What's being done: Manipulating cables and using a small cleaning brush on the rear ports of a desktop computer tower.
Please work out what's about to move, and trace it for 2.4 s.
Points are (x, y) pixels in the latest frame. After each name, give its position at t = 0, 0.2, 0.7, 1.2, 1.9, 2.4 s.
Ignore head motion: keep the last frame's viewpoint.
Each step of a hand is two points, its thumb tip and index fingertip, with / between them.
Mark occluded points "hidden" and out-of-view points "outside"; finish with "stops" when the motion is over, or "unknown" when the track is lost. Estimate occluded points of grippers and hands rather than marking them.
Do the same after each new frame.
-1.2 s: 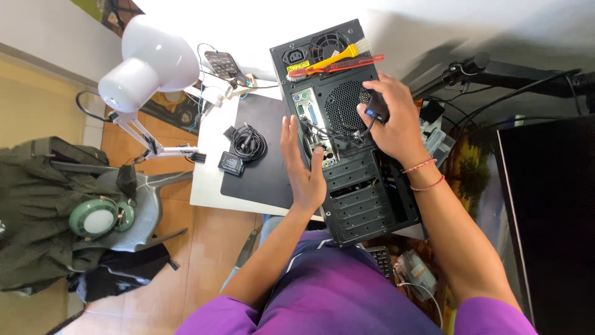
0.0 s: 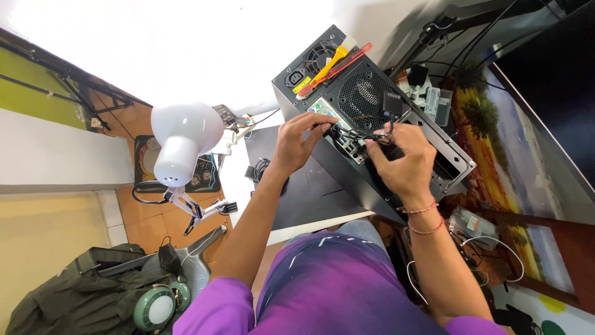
right hand: (370, 143)/(380, 138) (364, 144)/(373, 123) (386, 157)/(403, 157) (343, 148)/(351, 129) (337, 143)/(341, 132) (339, 144)/(342, 134)

